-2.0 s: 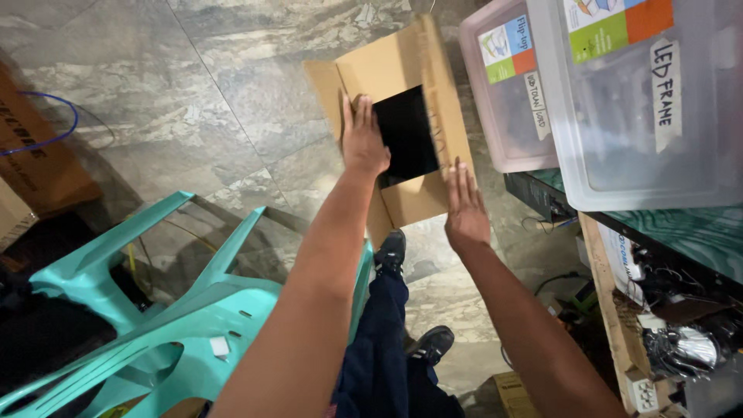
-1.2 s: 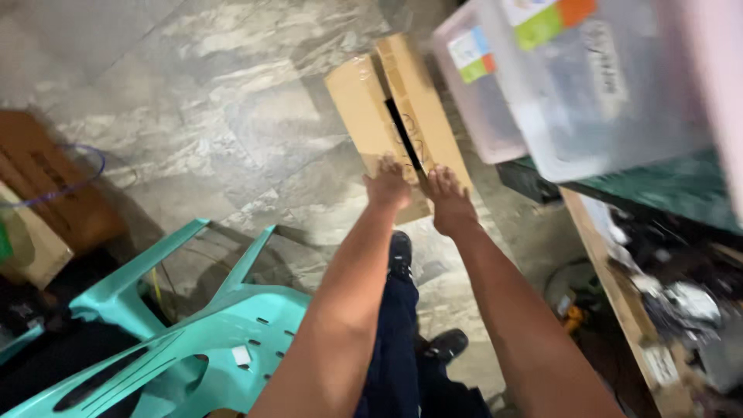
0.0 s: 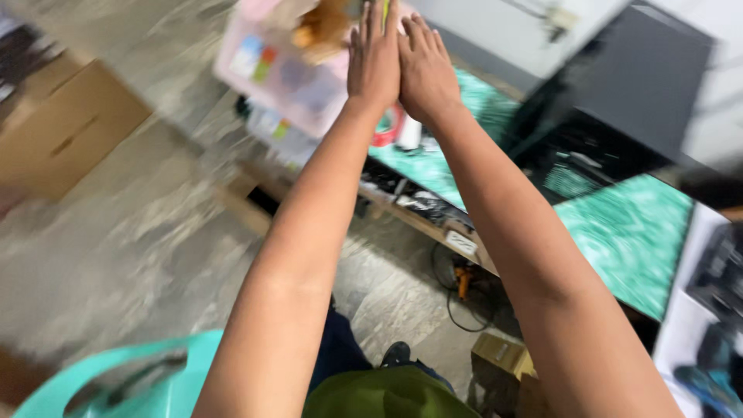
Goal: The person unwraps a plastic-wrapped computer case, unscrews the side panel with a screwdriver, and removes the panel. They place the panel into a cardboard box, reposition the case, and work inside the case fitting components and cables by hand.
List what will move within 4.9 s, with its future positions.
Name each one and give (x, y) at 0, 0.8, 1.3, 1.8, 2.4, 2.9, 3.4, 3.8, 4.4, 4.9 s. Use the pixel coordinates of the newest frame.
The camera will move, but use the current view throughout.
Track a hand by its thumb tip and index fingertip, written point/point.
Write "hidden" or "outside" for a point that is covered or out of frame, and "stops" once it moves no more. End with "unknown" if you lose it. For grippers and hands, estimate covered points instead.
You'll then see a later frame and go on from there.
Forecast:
black computer case: (615, 110) (613, 123) (608, 123) (610, 112) (661, 117) (658, 117) (669, 118) (663, 118) (666, 123) (630, 128)
orange-handled screwdriver: (549, 230) (549, 230) (550, 228) (551, 226) (614, 251) (625, 251) stops
bundled black power cord: hidden hidden hidden hidden hidden hidden hidden (614, 205) (675, 248) (713, 245)
left hand: (394, 39)/outside (639, 114)/(634, 82) (619, 94)/(617, 89) (668, 67)/(628, 23) (702, 101)/(706, 57) (705, 105)/(710, 67) (700, 128)/(713, 88) (700, 129)/(719, 91) (703, 124)/(714, 91) (556, 144)/(529, 112)
right hand: (402, 67)/(396, 31) (634, 132)/(636, 112) (616, 191)/(626, 179) (530, 249)/(547, 243) (589, 269)/(605, 273) (579, 253)/(592, 242) (521, 184)/(532, 178) (547, 247)/(549, 244) (614, 276)/(616, 259) (608, 191)/(642, 183)

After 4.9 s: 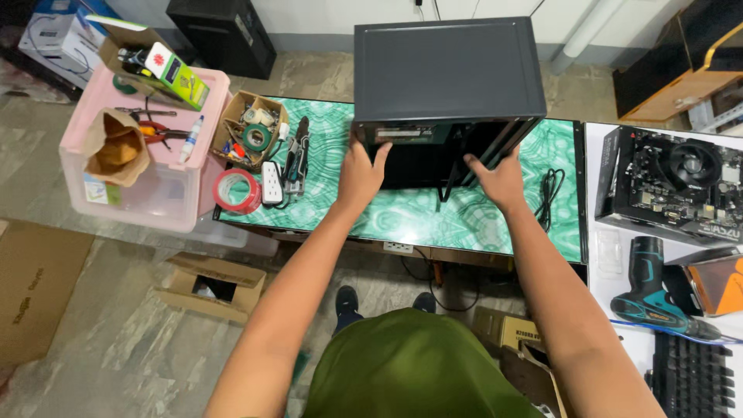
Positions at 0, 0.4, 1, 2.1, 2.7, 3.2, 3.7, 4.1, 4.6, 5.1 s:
black computer case: (443, 102) (439, 127) (418, 175) (419, 175) (427, 169) stops
small bag of screws: hidden hidden hidden (357, 226) (373, 229) (441, 185) (574, 237) (558, 230) (554, 229) (548, 227)
left hand: (388, 146)/(355, 123) (370, 106)/(349, 80) (362, 140)/(355, 118) (366, 158)/(387, 125) (370, 155)/(382, 119) (364, 148)/(382, 112) (358, 157)/(378, 117) (359, 154)/(378, 116) (370, 152)/(373, 113) (375, 164)/(369, 137)
right hand: (470, 159)/(501, 137) (488, 131)/(516, 129) (459, 169)/(489, 175) (354, 224)/(354, 228) (376, 220)/(376, 224) (450, 175)/(446, 165) (585, 228)/(586, 225) (570, 231)/(575, 222) (543, 156)/(549, 143) (466, 150)/(486, 124)

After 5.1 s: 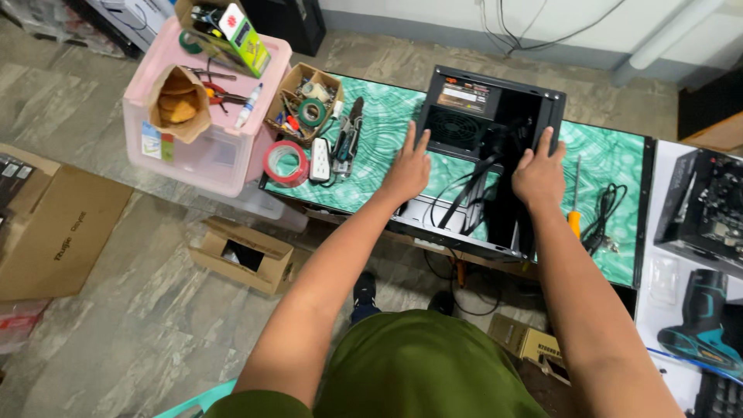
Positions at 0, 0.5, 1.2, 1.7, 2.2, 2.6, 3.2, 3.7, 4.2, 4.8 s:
silver metal I/O shield: (345, 147) (349, 142) (358, 152) (387, 117) (379, 94) (363, 132) (361, 139) (370, 135) (361, 140) (362, 143)
clear plastic sleeve: (345, 147) (349, 142) (357, 152) (387, 113) (375, 86) (357, 132) (355, 139) (363, 134) (350, 144) (349, 145)
left hand: (428, 155)/(426, 126) (352, 183)/(354, 168) (345, 176)/(342, 168) (359, 145)/(364, 138) (389, 99)/(378, 81) (387, 99)/(394, 92) (383, 103)/(385, 101) (377, 99)/(375, 97) (377, 98)/(372, 88) (379, 102)/(379, 101)
right hand: (527, 152)/(553, 128) (530, 155)/(553, 132) (529, 156)/(552, 133) (428, 105)/(436, 88) (398, 80)/(385, 84) (394, 96)/(386, 80) (393, 103)/(388, 108) (392, 95)/(392, 91) (385, 98)/(380, 103) (394, 101)/(395, 112)

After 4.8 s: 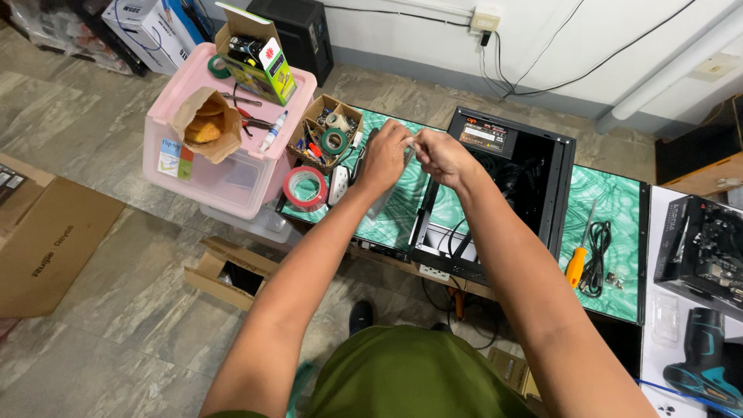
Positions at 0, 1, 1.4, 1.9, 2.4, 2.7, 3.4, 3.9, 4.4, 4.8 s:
silver metal I/O shield: (389, 176) (373, 171) (357, 155) (388, 154) (403, 132) (402, 137) (375, 163) (383, 144) (387, 133) (387, 129)
clear plastic sleeve: (389, 180) (374, 174) (360, 160) (376, 148) (338, 166) (315, 241) (234, 277) stops
left hand: (409, 139)/(408, 138) (370, 110)/(369, 111) (337, 101)/(338, 105) (387, 123)/(379, 112) (335, 144)/(336, 150) (329, 236)/(321, 233) (362, 172)/(365, 163) (375, 154)/(374, 149) (390, 144)/(386, 139) (396, 140)/(394, 129)
right hand: (418, 139)/(419, 149) (401, 151)/(404, 157) (388, 232)/(392, 234) (389, 145)/(392, 151) (422, 128)/(417, 136) (423, 130)/(418, 136) (391, 147)/(382, 148) (394, 163)/(388, 159) (400, 165)/(395, 155) (404, 163)/(409, 150)

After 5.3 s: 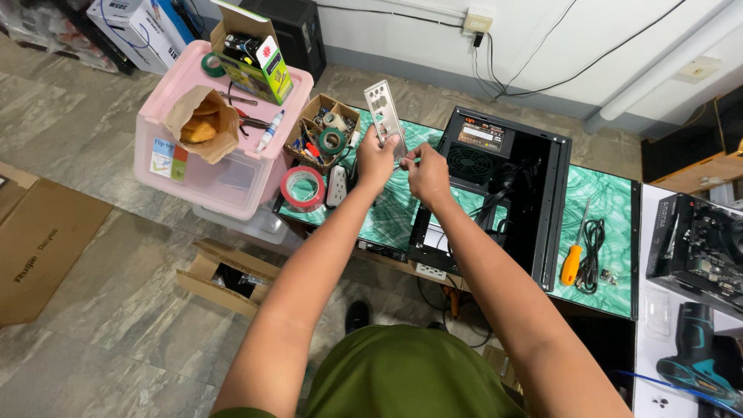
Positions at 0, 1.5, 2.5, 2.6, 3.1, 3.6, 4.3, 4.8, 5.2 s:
silver metal I/O shield: (387, 124) (390, 124) (390, 126) (391, 130) (383, 139) (387, 140) (386, 137) stops
right hand: (403, 159)/(411, 158) (401, 160)/(406, 160) (409, 160)/(409, 164) (409, 163)/(412, 165) (406, 167)/(409, 167) (404, 170)/(404, 174) (403, 165)/(403, 168) stops

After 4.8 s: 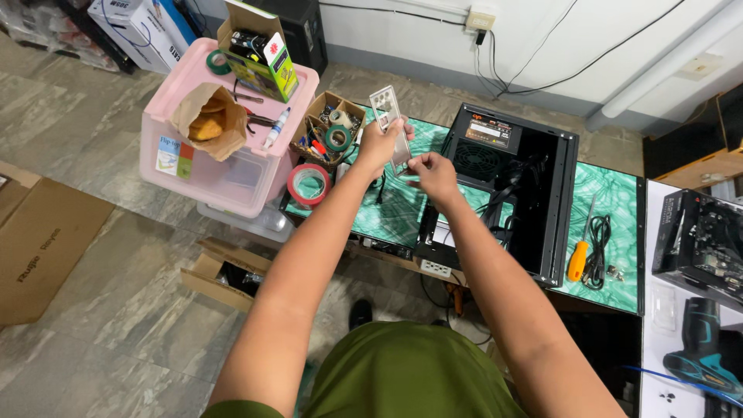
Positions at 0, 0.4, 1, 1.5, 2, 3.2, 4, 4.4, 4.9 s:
silver metal I/O shield: (392, 130) (391, 130) (381, 118) (393, 126) (400, 126) (405, 121) (407, 127) stops
left hand: (401, 123)/(406, 123) (400, 122)/(405, 122) (386, 106)/(393, 107) (396, 113)/(408, 114) (403, 118)/(415, 121) (406, 134)/(410, 136) (408, 141)/(403, 146) (410, 139)/(406, 146) (405, 136)/(405, 141)
right hand: (412, 161)/(412, 164) (410, 163)/(412, 163) (357, 219)/(347, 209) (398, 149)/(403, 141) (403, 151)/(408, 140) (410, 146)/(417, 129) (410, 150)/(414, 137) stops

